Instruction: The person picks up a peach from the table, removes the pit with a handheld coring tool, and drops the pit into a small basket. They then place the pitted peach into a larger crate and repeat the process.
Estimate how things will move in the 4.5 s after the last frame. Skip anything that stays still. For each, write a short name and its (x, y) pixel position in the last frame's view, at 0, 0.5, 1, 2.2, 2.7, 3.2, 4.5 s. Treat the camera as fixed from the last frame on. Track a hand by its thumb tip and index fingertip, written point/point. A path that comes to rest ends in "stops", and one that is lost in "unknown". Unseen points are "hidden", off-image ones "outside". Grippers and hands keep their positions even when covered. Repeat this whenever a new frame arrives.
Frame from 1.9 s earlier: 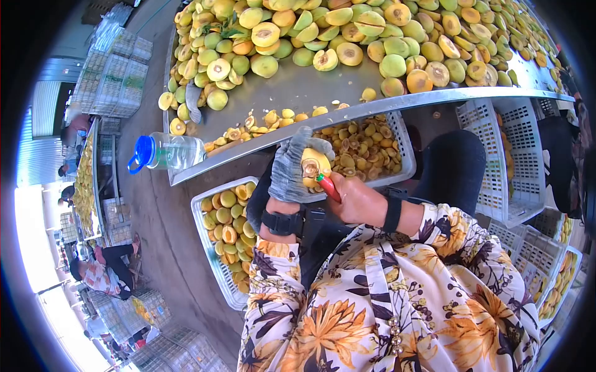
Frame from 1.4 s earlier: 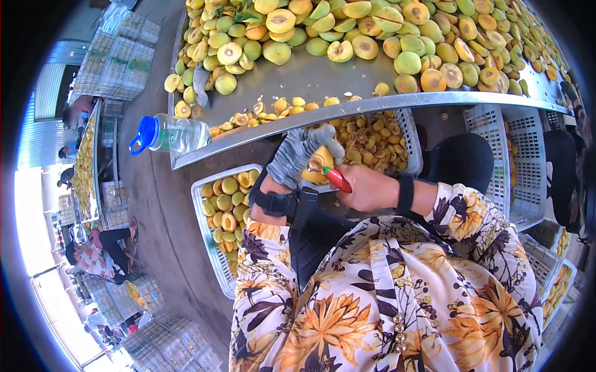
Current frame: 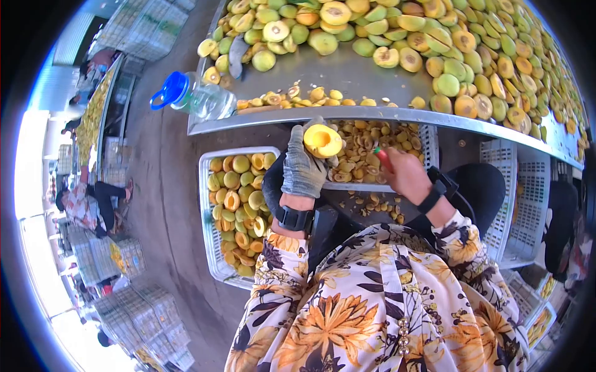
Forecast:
red-handled coring tool: (383, 159) (382, 181) (376, 184) (449, 154) (407, 136) (391, 160) (376, 178)
yellow peach half: (322, 141) (240, 223) hidden hidden hidden hidden hidden
yellow-green peach half: (386, 57) (386, 57) (386, 57) (397, 78) (380, 129) (380, 134) (371, 155)
left hand: (294, 125)/(320, 120) (231, 216)/(230, 215) (270, 217)/(266, 212) (405, 87)/(406, 70) (368, 121)/(379, 125) (367, 113)/(371, 107) (376, 128)/(374, 124)
right hand: (386, 161)/(387, 150) (376, 195)/(377, 186) (368, 196)/(370, 188) (436, 159)/(442, 146) (387, 138)/(387, 137) (383, 171)/(392, 164) (375, 191)/(379, 182)

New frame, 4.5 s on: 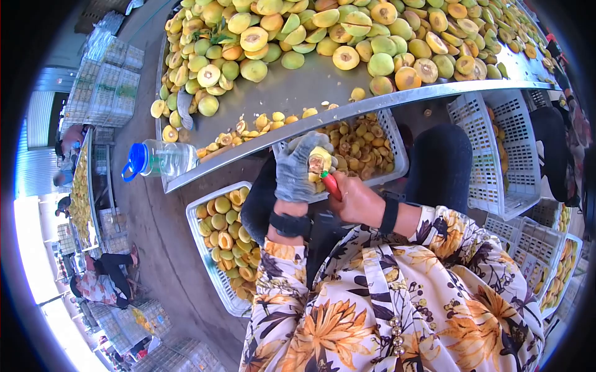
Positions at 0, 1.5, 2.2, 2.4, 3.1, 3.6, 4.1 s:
red-handled coring tool: (331, 184) (317, 195) (338, 148) (341, 163) (306, 199) (338, 173) (354, 168)
yellow-green peach half: (319, 165) (304, 175) (286, 155) (269, 159) (288, 169) (274, 162) hidden
left hand: (310, 139)/(310, 135) (301, 148)/(311, 152) (258, 142)/(280, 136) (243, 146)/(260, 138) (264, 152)/(278, 144) (262, 155)/(261, 142) (230, 203)/(221, 201)
right hand: (334, 196)/(335, 186) (322, 221)/(317, 216) (335, 182)/(327, 177) (346, 169)/(350, 160) (307, 221)/(312, 219) (346, 182)/(340, 173) (362, 178)/(363, 167)

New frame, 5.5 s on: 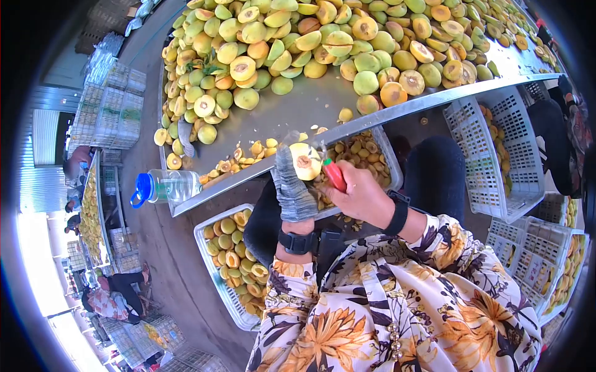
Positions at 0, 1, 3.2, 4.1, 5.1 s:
red-handled coring tool: (333, 173) (326, 193) (333, 193) (400, 186) (318, 192)
yellow peach half: (305, 161) (313, 169) (246, 206) hidden hidden
green-skinned peach half: (365, 83) (365, 83) (365, 83) (365, 83) (303, 208)
left hand: (278, 152)/(294, 142) (291, 150)/(305, 146) (265, 202)/(230, 187) (355, 82)/(340, 71) (283, 196)/(294, 185)
right hand: (327, 191)/(336, 178) (325, 213)/(326, 208) (339, 199)/(335, 191) (392, 196)/(391, 188) (312, 211)/(308, 186)

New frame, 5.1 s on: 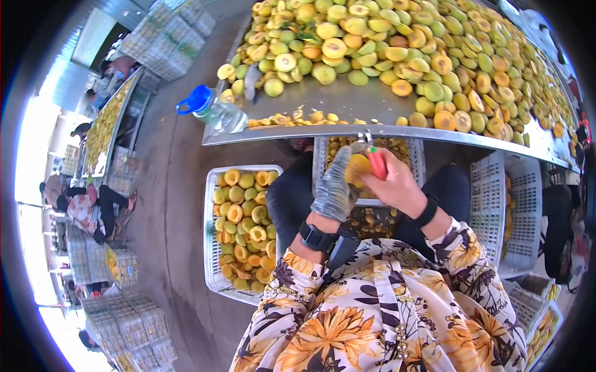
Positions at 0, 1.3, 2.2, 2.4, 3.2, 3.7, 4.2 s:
red-handled coring tool: (376, 162) (371, 199) (344, 192) (345, 195) (411, 204) (432, 192) (414, 151)
green-skinned peach half: (358, 170) (369, 170) (334, 162) (332, 161) hidden hidden hidden
yellow-orange peach half: (417, 121) (417, 121) (417, 121) (417, 121) (417, 121) (409, 107) (374, 152)
left hand: (345, 153)/(355, 150) (365, 155)/(370, 158) (299, 146)/(327, 153) (308, 150)/(326, 156) (395, 113)/(386, 96) (411, 95)/(413, 99) (361, 112)/(383, 130)
right hand: (364, 176)/(369, 154) (370, 213)/(369, 208) (344, 203)/(347, 195) (343, 215)/(341, 216) (410, 212)/(414, 205) (428, 199)/(433, 195) (402, 159)/(410, 143)

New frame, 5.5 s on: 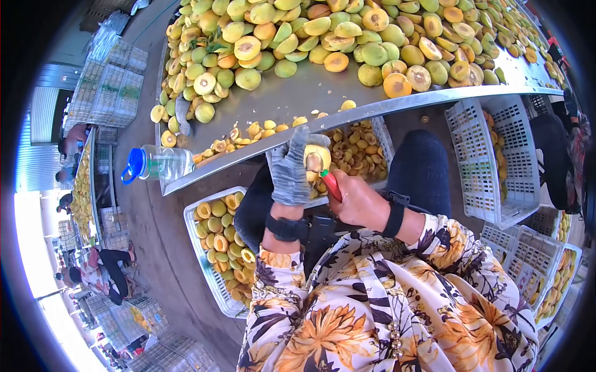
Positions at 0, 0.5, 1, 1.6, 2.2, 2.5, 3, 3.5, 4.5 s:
red-handled coring tool: (331, 184) (329, 176) (323, 185) (320, 185) (319, 189) (311, 192) (311, 198) (315, 193) (313, 173)
yellow-orange peach half: (317, 161) (317, 151) (310, 165) (310, 161) (306, 167) (304, 164) (300, 177) (295, 175) (291, 189)
left hand: (298, 131)/(317, 138) (291, 142)/(305, 136) (305, 132)/(318, 143) (294, 135)/(307, 140) (290, 143)/(296, 144) (290, 144)/(297, 145) (282, 146)/(299, 152) (268, 149)/(296, 151) (252, 148)/(298, 152)
right hand: (333, 197)/(334, 187) (324, 196)/(325, 183) (326, 199)/(325, 190) (319, 211)/(315, 204) (321, 203)/(322, 195) (308, 218)/(308, 211) (312, 223)/(310, 219) (315, 209)/(314, 204) (300, 192)/(307, 176)

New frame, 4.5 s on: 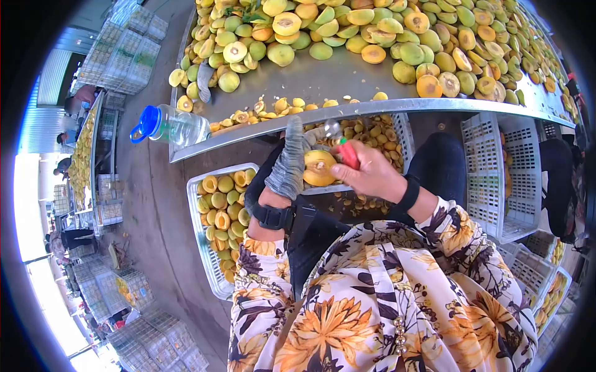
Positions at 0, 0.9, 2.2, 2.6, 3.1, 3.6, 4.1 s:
red-handled coring tool: (347, 153) (341, 173) (338, 176) (340, 182) (339, 177) (334, 182) (343, 165)
yellow-orange peach half: (319, 167) (321, 157) (329, 152) (329, 158) (320, 159) (319, 161) (277, 157)
left hand: (289, 117)/(332, 131) (288, 136)/(318, 131) (308, 129)/(327, 131) (315, 128)/(332, 138) (296, 127)/(333, 138) (299, 123)/(325, 144) (250, 140)/(272, 140)
right hand: (333, 170)/(340, 156) (334, 186)/(341, 172) (339, 191)/(342, 181) (343, 197)/(344, 187) (344, 190)/(342, 179) (336, 206)/(331, 202) (342, 189)/(332, 174)

